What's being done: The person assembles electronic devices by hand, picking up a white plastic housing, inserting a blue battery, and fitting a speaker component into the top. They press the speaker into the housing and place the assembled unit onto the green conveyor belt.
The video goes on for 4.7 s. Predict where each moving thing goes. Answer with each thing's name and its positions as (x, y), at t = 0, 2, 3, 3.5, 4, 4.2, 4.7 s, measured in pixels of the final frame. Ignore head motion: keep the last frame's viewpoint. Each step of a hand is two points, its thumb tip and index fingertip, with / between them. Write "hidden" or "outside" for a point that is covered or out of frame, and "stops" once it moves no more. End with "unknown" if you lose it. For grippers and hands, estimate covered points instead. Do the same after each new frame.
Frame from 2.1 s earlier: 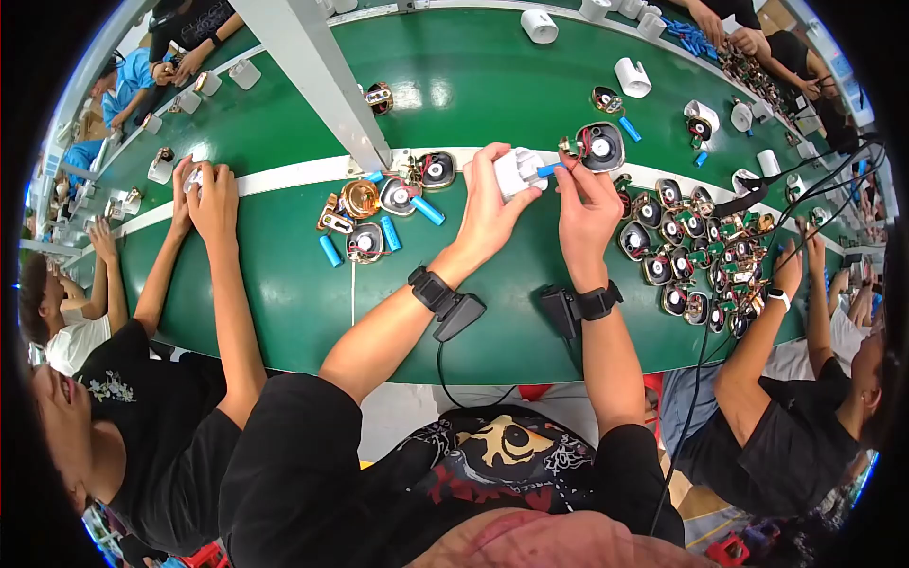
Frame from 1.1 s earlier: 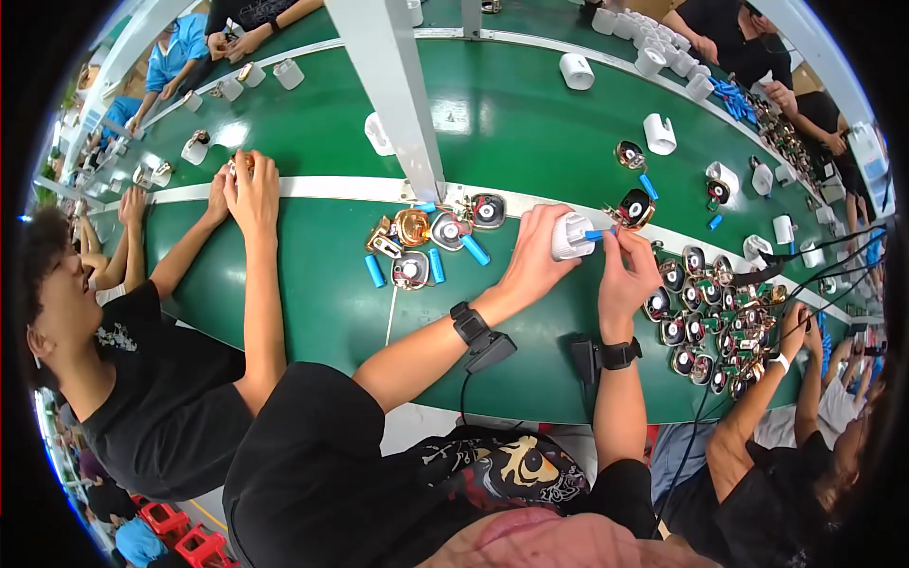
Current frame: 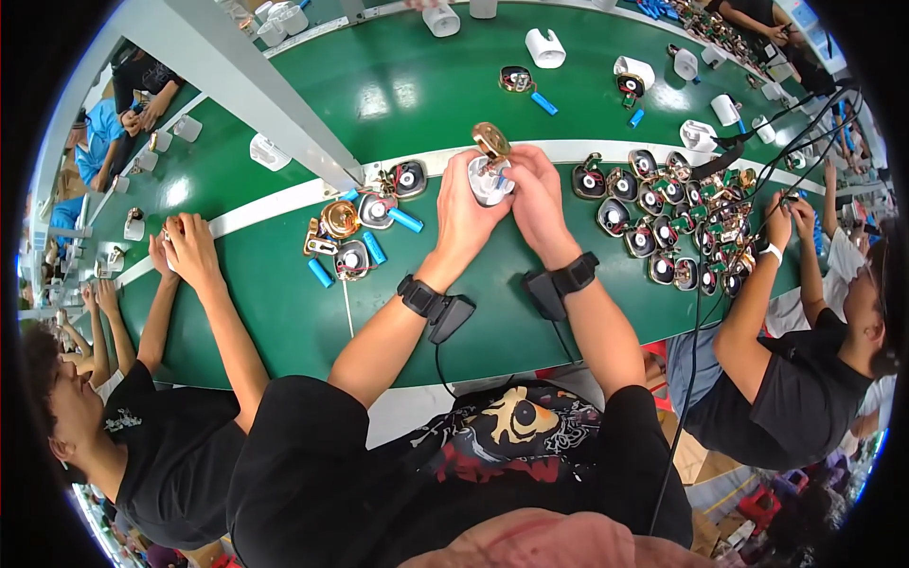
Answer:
white plastic housing: (490, 180) (359, 97) stops
gold speaker with blue battery: (490, 139) (353, 66) stops
white plastic housing: (544, 48) (544, 48) (511, 118) (523, 167) (515, 169) stops
gold speaker with blue battery: (516, 78) (524, 127) (612, 143) (589, 119) (502, 165) (520, 120) (536, 131)
left hand: (511, 194)/(479, 153) (499, 142)/(501, 132) (510, 141)/(484, 92) (529, 191)/(506, 149) (530, 188)/(507, 150) (532, 186)/(510, 149) (525, 185)/(499, 144)
right hand: (507, 167)/(509, 147) (505, 162)/(516, 144) (565, 132)/(554, 125) (544, 146)/(541, 125) (531, 162)/(520, 142) (526, 159)/(519, 143) (517, 156)/(502, 137)

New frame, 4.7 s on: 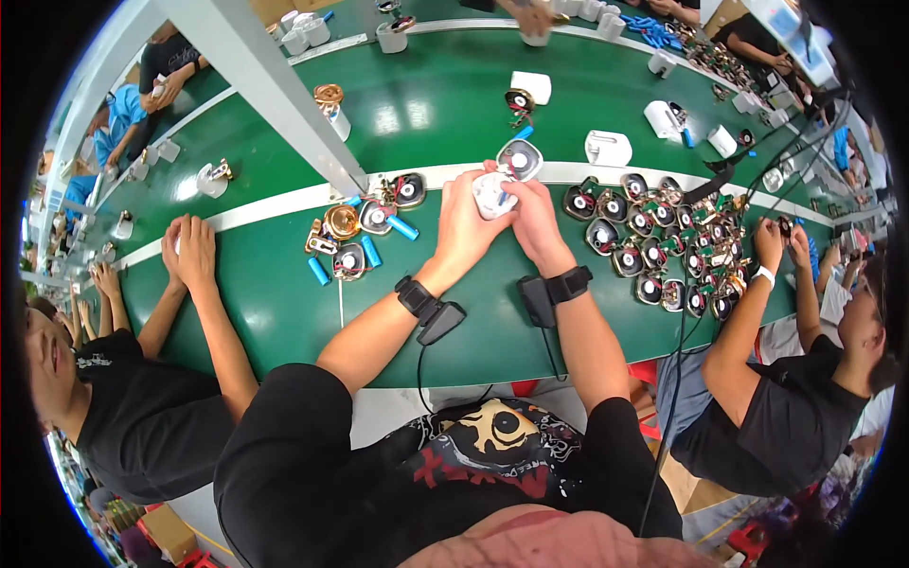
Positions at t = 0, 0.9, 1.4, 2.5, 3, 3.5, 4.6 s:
white plastic housing: (493, 195) (381, 108) (348, 123) stops
gold speaker with blue battery: (520, 158) (421, 139) (377, 134) stops
white plastic housing: (531, 87) (531, 87) (531, 87) (531, 87) (531, 87) (447, 100) (494, 206)
gold speaker with blue battery: (518, 101) (518, 101) (518, 101) (517, 174) (528, 165) (529, 181) (597, 185)
left hand: (510, 210)/(486, 170) (438, 124)/(445, 80) (445, 220)/(450, 180) (514, 209)/(506, 184) (433, 280)/(423, 258) (443, 117)/(445, 82) (503, 225)/(489, 183)
right hand: (503, 182)/(490, 163) (473, 179)/(478, 171) (485, 189)/(481, 186) (517, 187)/(501, 195) (513, 190)/(499, 186) (509, 197)/(500, 181) (551, 185)/(553, 168)

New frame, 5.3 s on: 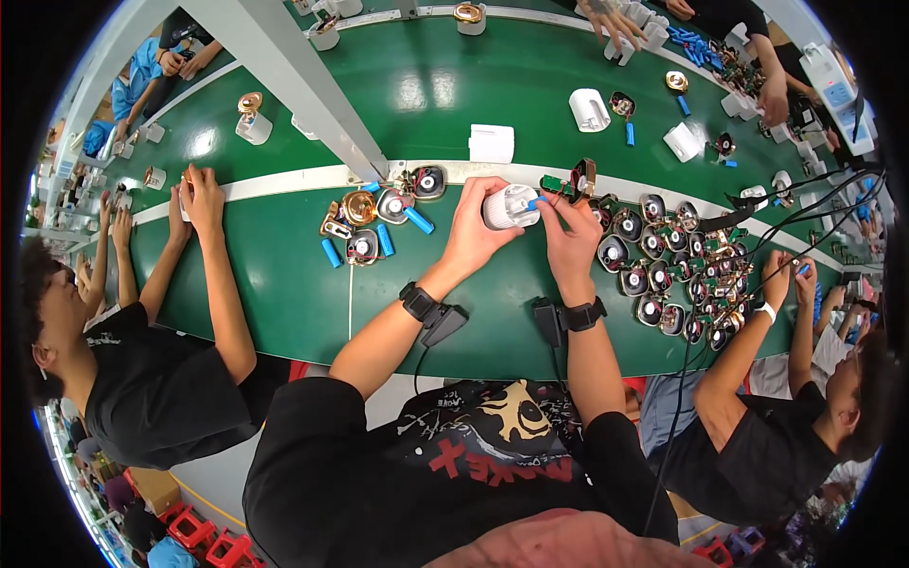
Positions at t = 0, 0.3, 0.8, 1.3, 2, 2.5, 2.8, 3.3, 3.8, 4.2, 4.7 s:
white plastic housing: (510, 207) (508, 206) (521, 212) (515, 217) (523, 221) (525, 222) (522, 221) (519, 205) (415, 85) (371, 97) (371, 97)
gold speaker with blue battery: (582, 179) (559, 173) (554, 185) (558, 189) (564, 201) (553, 198) (549, 198) (567, 195) hidden hidden hidden
white plastic housing: (491, 143) (491, 143) (491, 143) (491, 143) (491, 143) (491, 143) (491, 143) (491, 143) (491, 143) (478, 133) (519, 222)
left hand: (519, 230)/(505, 185) (522, 227)/(501, 186) (525, 236)/(509, 189) (524, 245)/(513, 192) (536, 189)/(535, 178) (539, 193)/(542, 184) (537, 197)/(536, 183) (522, 221)/(511, 173) (425, 101)/(389, 78) (448, 138)/(441, 103) (520, 230)/(508, 181)
right hand: (543, 203)/(546, 188) (528, 204)/(530, 189) (538, 193)/(522, 179) (532, 199)/(516, 181) (532, 196)/(520, 184) (533, 198)/(522, 190) (532, 196)/(518, 187) (531, 195)/(522, 182) (518, 200)/(511, 196) (524, 199)/(518, 193) (535, 154)/(539, 150)

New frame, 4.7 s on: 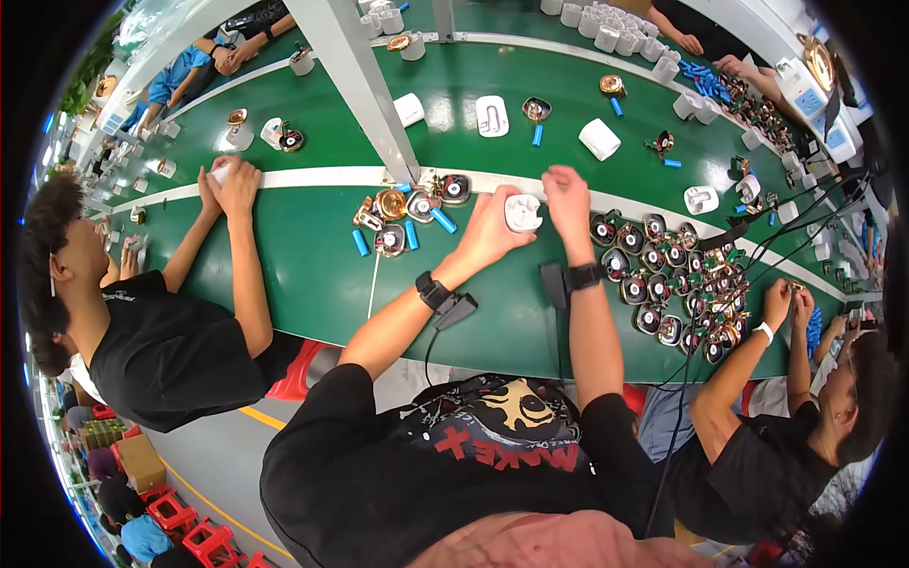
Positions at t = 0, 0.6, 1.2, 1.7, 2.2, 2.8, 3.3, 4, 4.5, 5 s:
white plastic housing: (523, 213) (506, 200) (524, 221) (525, 220) (521, 216) (527, 173) (462, 115) stops
gold speaker with blue battery: (535, 109) (524, 133) (590, 189) (575, 190) (559, 186) (557, 174) (490, 122) stops
white plastic housing: (491, 116) (491, 116) (491, 116) (491, 116) (491, 116) (491, 116) (475, 151) (457, 191) (302, 261) (305, 247)
white plastic housing: (599, 138) (599, 138) (599, 138) (599, 138) (599, 138) (599, 138) (599, 138) (525, 127) (407, 272) (355, 280)
left hand: (527, 240)/(519, 194) (515, 229)/(506, 187) (521, 245)/(520, 199) (516, 249)/(523, 206) (520, 252)/(527, 207) (513, 197)/(501, 159) (417, 110)/(407, 95) (442, 210)/(438, 164) (312, 266)/(286, 241) (342, 284)/(307, 265)
right hand: (545, 173)/(549, 171) (537, 146)/(536, 149) (551, 203)/(552, 194) (543, 214)/(541, 201) (530, 212)/(529, 202) (535, 208)/(538, 198) (532, 152)/(533, 134) (524, 137)/(526, 107) (419, 255)/(413, 241) (460, 210)/(465, 200)

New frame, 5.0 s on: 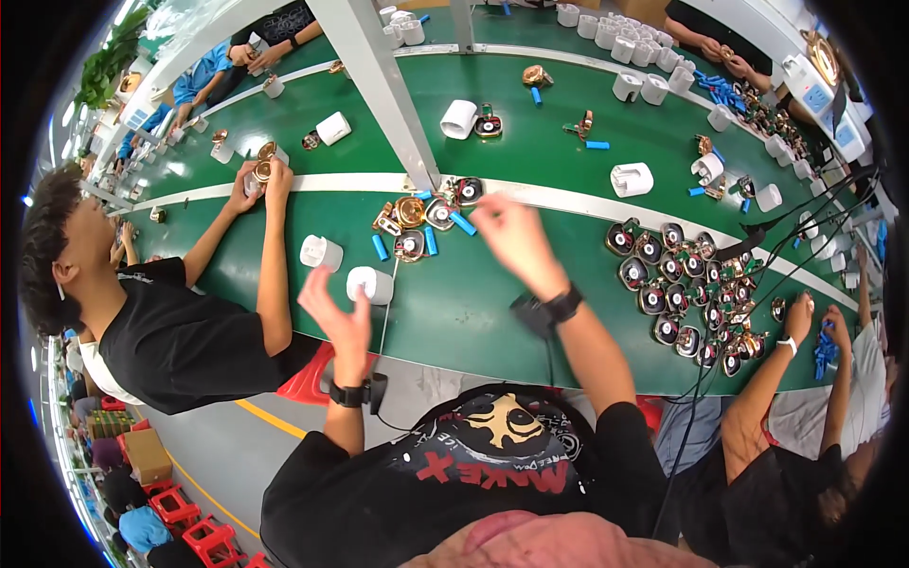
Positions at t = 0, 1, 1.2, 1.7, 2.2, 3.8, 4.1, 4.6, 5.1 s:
white plastic housing: (369, 285) (422, 264) (499, 222) (535, 180) (532, 205) (537, 211) (537, 213) (534, 189) (483, 122)
gold speaker with blue battery: (584, 125) (496, 183) (536, 204) (575, 194) (604, 196) (565, 183) (563, 182) (563, 167) (461, 102)
left hand: (357, 289)/(322, 268) (446, 278)/(409, 241) (510, 246)/(491, 197) (519, 185)/(532, 159) (538, 225)/(528, 181) (547, 236)/(528, 193) unknown
right hand: (475, 216)/(480, 207) (543, 180)/(531, 177) (563, 205)/(551, 201) (577, 201)/(567, 193) (573, 201)/(573, 194) (546, 208)/(551, 194) (549, 208)/(555, 193) (551, 205)/(555, 190) (545, 207)/(539, 204)

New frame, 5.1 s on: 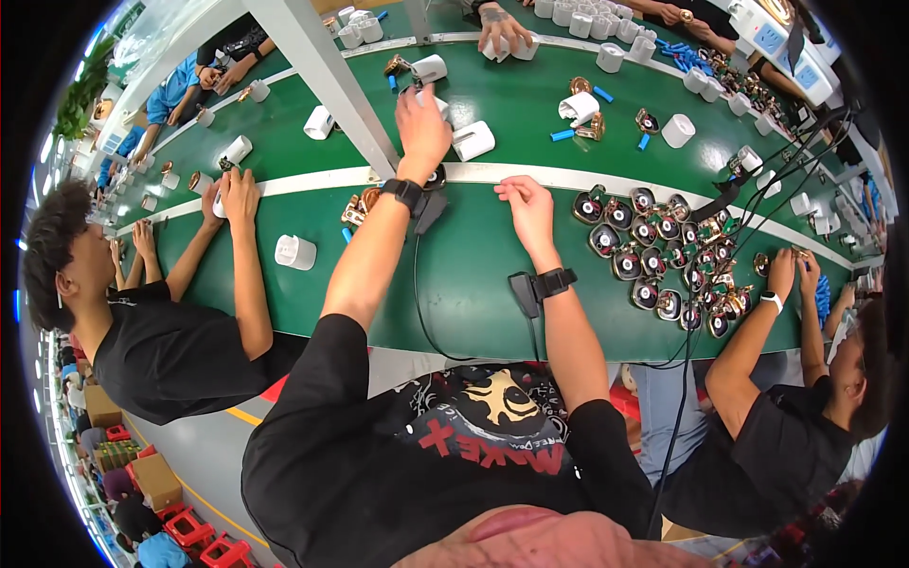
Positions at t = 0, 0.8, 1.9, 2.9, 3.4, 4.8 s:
white plastic housing: (438, 108) (390, 117) stops
gold speaker with blue battery: (415, 91) (391, 93) stops
white plastic housing: (473, 139) (484, 185) (505, 192) (502, 198) (495, 159) (417, 119)
gold speaker with blue battery: (591, 128) (569, 118) (558, 149) (541, 173) (519, 155) (441, 109)
white plastic housing: (578, 108) (578, 108) (578, 108) (578, 108) (578, 108) (490, 203)
gold speaker with blue battery: (646, 121) (646, 121) (646, 121) (646, 121) (646, 121) (558, 109)
left hand: (450, 125)/(431, 90) (506, 200)/(489, 159) (515, 223)/(513, 177) unknown
right hand: (509, 186)/(502, 184) (546, 128)/(551, 139) (536, 180)/(534, 167) (517, 187)/(514, 175) (526, 188)/(524, 180) (542, 127)/(554, 131)

